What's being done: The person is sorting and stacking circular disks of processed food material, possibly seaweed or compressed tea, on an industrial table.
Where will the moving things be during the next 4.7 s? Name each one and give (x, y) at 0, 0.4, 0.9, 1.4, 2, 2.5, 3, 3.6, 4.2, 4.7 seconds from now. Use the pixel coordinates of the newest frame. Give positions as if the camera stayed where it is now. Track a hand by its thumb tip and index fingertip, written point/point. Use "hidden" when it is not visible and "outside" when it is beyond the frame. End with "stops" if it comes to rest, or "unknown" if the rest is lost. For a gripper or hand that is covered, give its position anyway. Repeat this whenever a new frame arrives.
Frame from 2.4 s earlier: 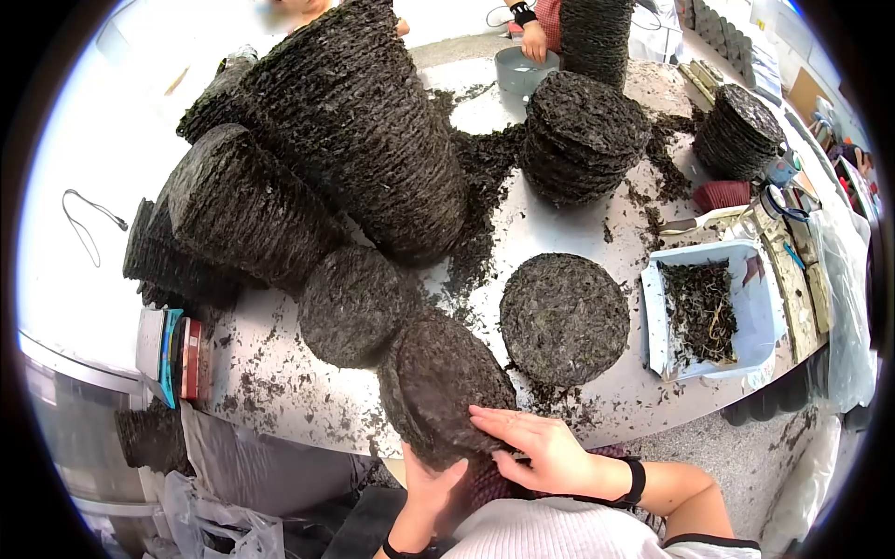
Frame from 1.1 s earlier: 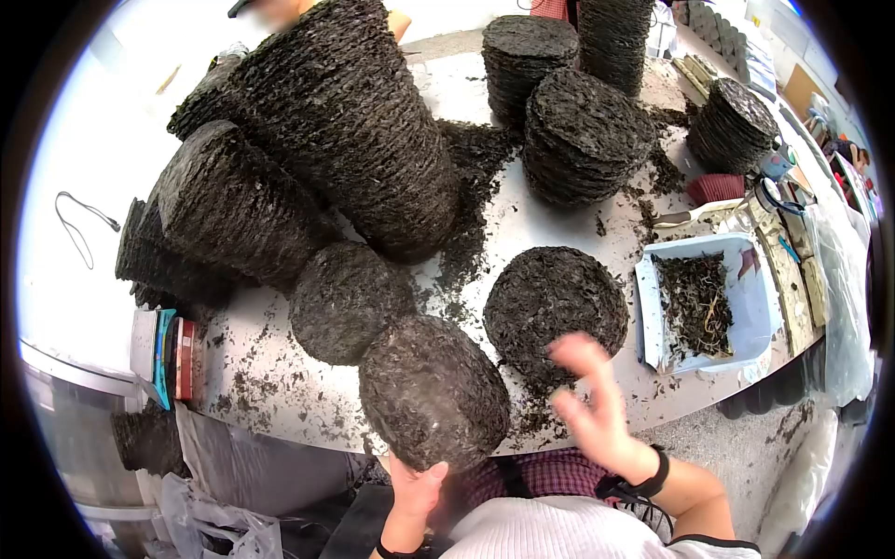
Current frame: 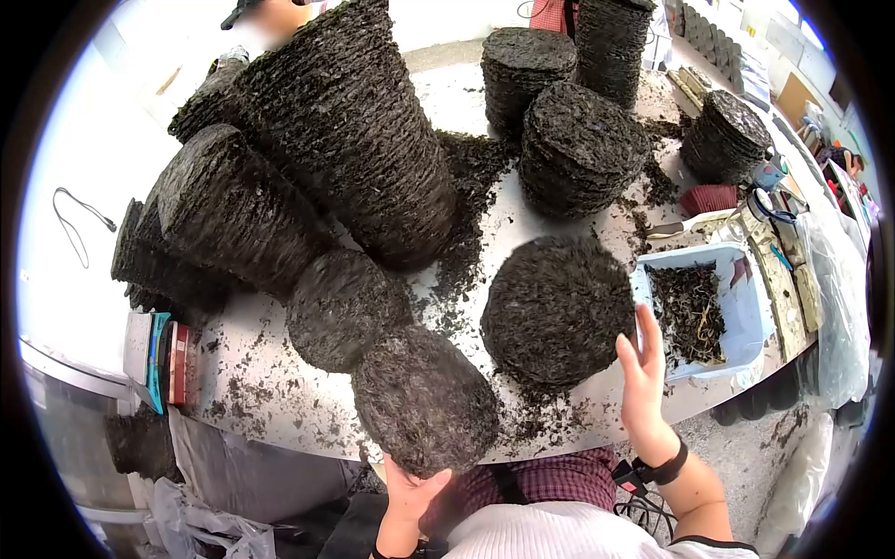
short stack of dark seaweed disks: (424, 400) (434, 397) (424, 400) (498, 346) hidden hidden hidden hidden hidden hidden
short pile of dark seaweed disks: (557, 316) (557, 316) (557, 316) (557, 316) (568, 314) (616, 177) (587, 94) hidden hidden hidden
short stack of dark seaweed disks: (347, 309) (347, 309) (347, 309) (347, 309) (347, 309) (347, 309) (347, 309) (338, 315) (394, 331) (413, 363)
left hand: (449, 473)/(400, 424) (464, 472)/(417, 422) (438, 472)/(400, 426) (439, 474)/(405, 427) (527, 332)/(483, 310) (484, 360)/(466, 338) (433, 409)/(415, 387) (315, 345)/(321, 347) (392, 379)/(356, 372) (438, 422)/(401, 387)
right hand: (623, 338)/(645, 306) (479, 467)/(465, 442) (629, 345)/(638, 321) (542, 393)/(542, 366) (605, 320)/(604, 308) (683, 196)/(655, 184) (632, 85)/(614, 105) (680, 113)/(687, 126) (477, 403)/(464, 349) (464, 434)/(465, 382)

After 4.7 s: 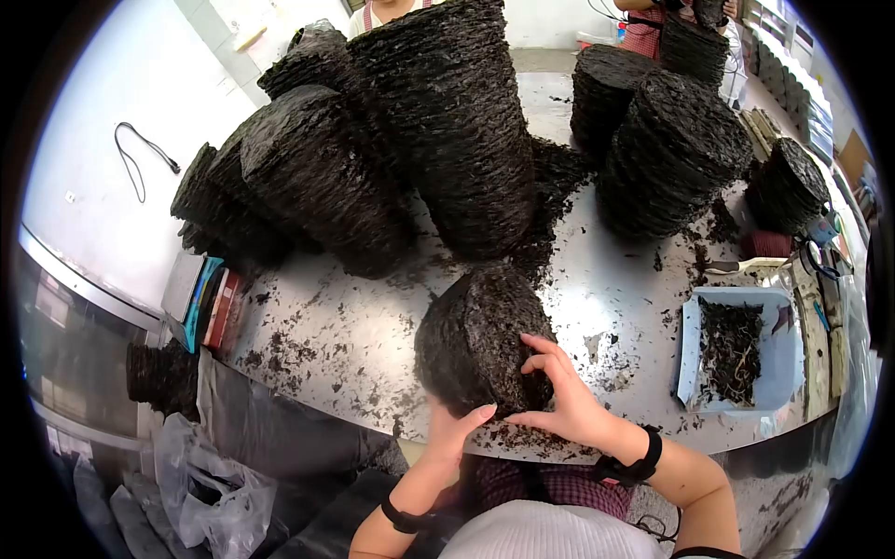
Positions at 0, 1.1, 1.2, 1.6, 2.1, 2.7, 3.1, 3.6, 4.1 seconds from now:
short stack of dark seaweed disks: (484, 342) (510, 354) (509, 354) (488, 366) (515, 361) (521, 367) (501, 372) (514, 368) (502, 371)
left hand: (491, 405)/(459, 367) (500, 437)/(464, 391) (498, 437)/(466, 393) (473, 446)/(444, 410) (502, 446)/(468, 402) (511, 448)/(469, 403) (498, 450)/(458, 405) (511, 450)/(475, 403) (496, 448)/(460, 405)
right hand: (514, 422)/(527, 370) (534, 436)/(537, 386) (538, 431)/(534, 390) (653, 360)/(652, 354) (550, 432)/(551, 392) (529, 454)/(539, 414) (611, 384)/(609, 362) (526, 450)/(533, 417) (652, 353)/(670, 332)

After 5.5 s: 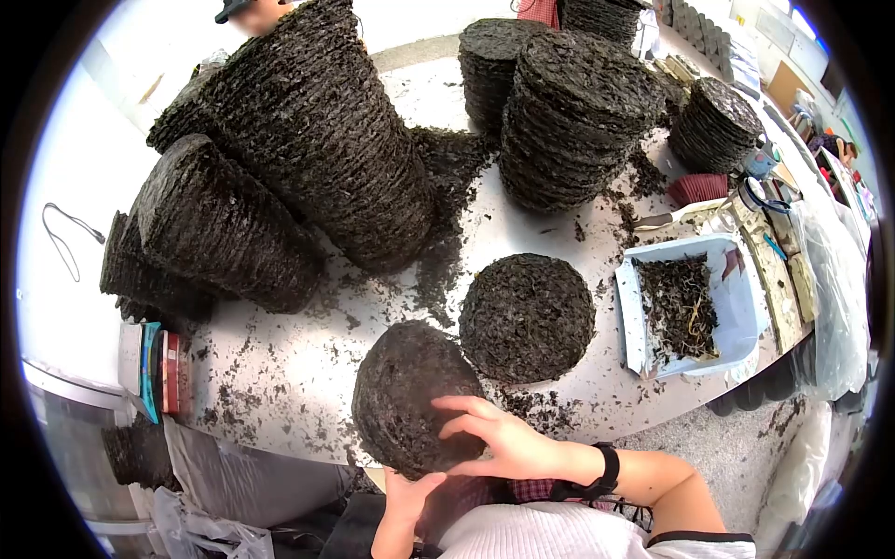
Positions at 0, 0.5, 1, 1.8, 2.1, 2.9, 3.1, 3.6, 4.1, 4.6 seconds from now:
short stack of dark seaweed disks: (417, 397) (402, 397) (394, 400) (406, 406) (392, 398) (394, 406) (385, 398) (397, 404) stops
left hand: (445, 471)/(409, 430) (413, 464)/(389, 429) (422, 469)/(396, 428) (436, 483)/(403, 438) (419, 479)/(378, 435) (428, 475)/(393, 438) (407, 472)/(378, 434) (437, 484)/(400, 438) (416, 472)/(380, 436) (441, 484)/(402, 434)
right hand: (460, 470)/(446, 433) (577, 343)/(601, 307) (446, 460)/(431, 434) (449, 480)/(440, 444) (503, 407)/(494, 370) (452, 462)/(439, 441) (562, 371)/(562, 354) (444, 480)/(424, 419) (587, 346)/(610, 309) (446, 481)/(426, 435)

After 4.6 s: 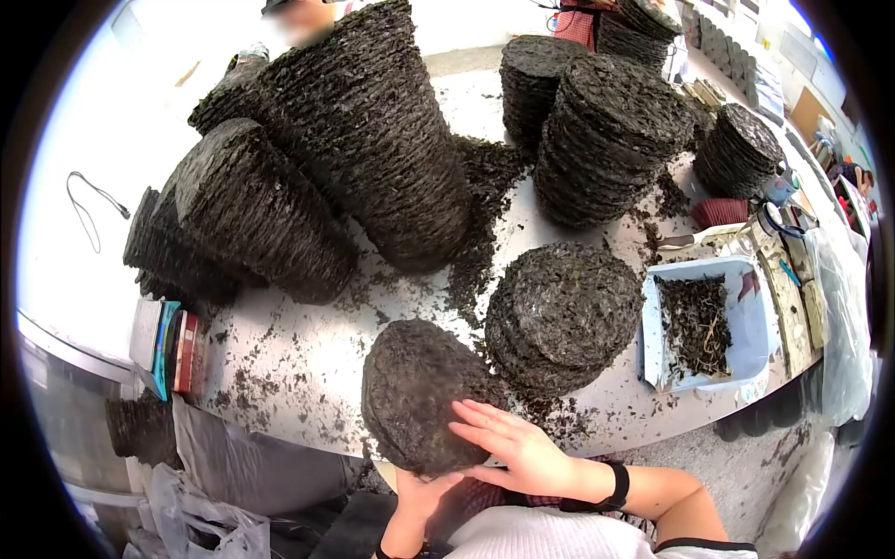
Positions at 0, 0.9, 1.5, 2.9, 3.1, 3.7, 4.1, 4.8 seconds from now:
short stack of dark seaweed disks: (431, 397) (424, 394) (434, 395) (452, 351) (545, 301) hidden hidden hidden
short pile of dark seaweed disks: (562, 319) (562, 319) (562, 319) (562, 319) (562, 319) (527, 314) (511, 292) (542, 219)
medium stack of dark seaweed disks: (608, 141) (608, 141) (608, 141) (608, 141) (608, 141) (608, 141) (607, 138) (643, 131)
left hand: (464, 476)/(428, 426) (454, 476)/(428, 429) (420, 450)/(412, 420) (422, 408)/(389, 383) (520, 359)/(469, 306) (498, 368)/(472, 351) (488, 338)/(487, 340) (514, 242)/(511, 243)
right hand: (470, 472)/(456, 426) (468, 465)/(457, 438) (581, 400)/(588, 369) (650, 340)/(659, 316) (651, 332)/(659, 308) (560, 317)/(568, 275) (533, 202)/(543, 193) (733, 151)/(733, 143)

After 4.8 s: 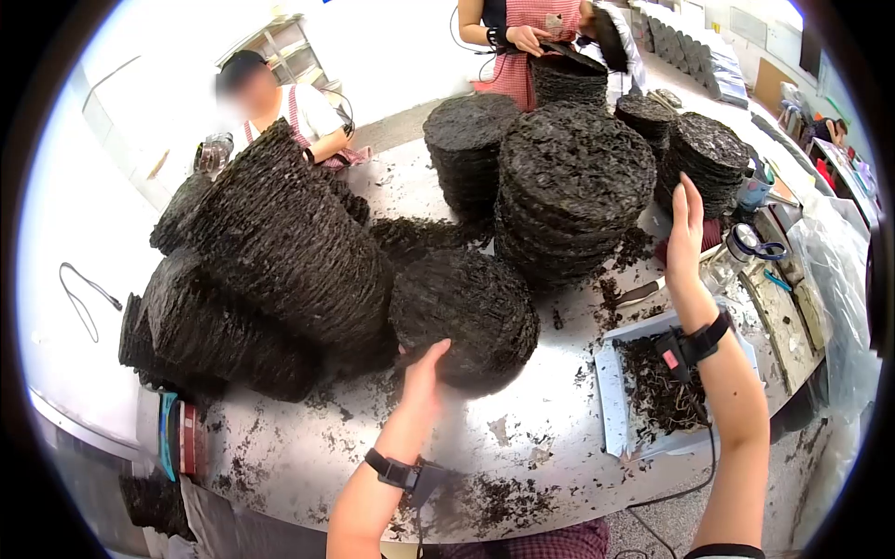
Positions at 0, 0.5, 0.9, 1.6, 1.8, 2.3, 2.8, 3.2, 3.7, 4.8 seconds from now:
short pile of dark seaweed disks: (464, 320) (517, 266) stops
medium stack of dark seaweed disks: (571, 193) (601, 168) (614, 158) (608, 167) stops
thick stack of dark seaweed disks: (259, 200) (259, 200) (259, 200) (259, 200) (261, 224) (334, 198) (408, 418) (305, 434) (381, 437) (421, 433)
left hand: (444, 343)/(446, 340) (505, 275)/(505, 278) (486, 285)/(443, 284) (307, 362)/(285, 343) (283, 352)/(275, 335) (251, 311)/(269, 304) (327, 480)/(338, 473) (244, 489)/(252, 469) (352, 509)/(286, 466) (429, 502)/(362, 479)
right hand: (679, 189)/(682, 175) (623, 145)/(641, 122) (652, 131)/(670, 123) (297, 172)/(294, 110) (207, 224)/(229, 169) (349, 279)/(355, 211) (426, 521)/(434, 485) (329, 496)/(304, 467) (416, 503)/(406, 494) (469, 527)/(471, 485)

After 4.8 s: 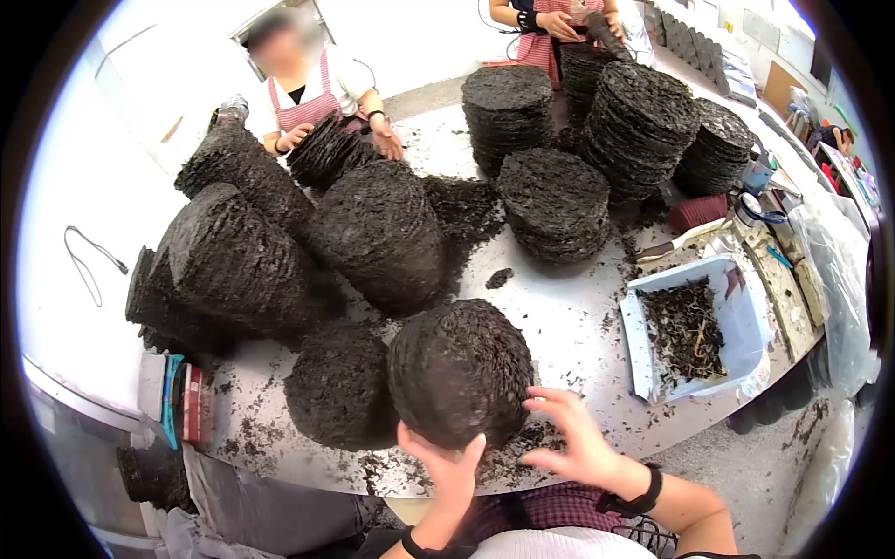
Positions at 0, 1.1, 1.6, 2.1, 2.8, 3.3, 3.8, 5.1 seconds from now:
thick stack of dark seaweed disks: (460, 372) (437, 411) (445, 417) (450, 417) (440, 423) stops
left hand: (479, 434)/(405, 415) (467, 467)/(421, 436) (475, 477)/(445, 443) (478, 474)/(443, 443) (470, 477)/(431, 446) (478, 477)/(439, 445) (479, 474)/(445, 445) (464, 482)/(439, 453)
right hand: (525, 455)/(529, 406) (480, 477)/(482, 438) (479, 483)/(481, 437) (490, 483)/(486, 447) (529, 452)/(535, 405) (498, 471)/(485, 442) (535, 453)/(518, 428) (584, 396)/(586, 364)

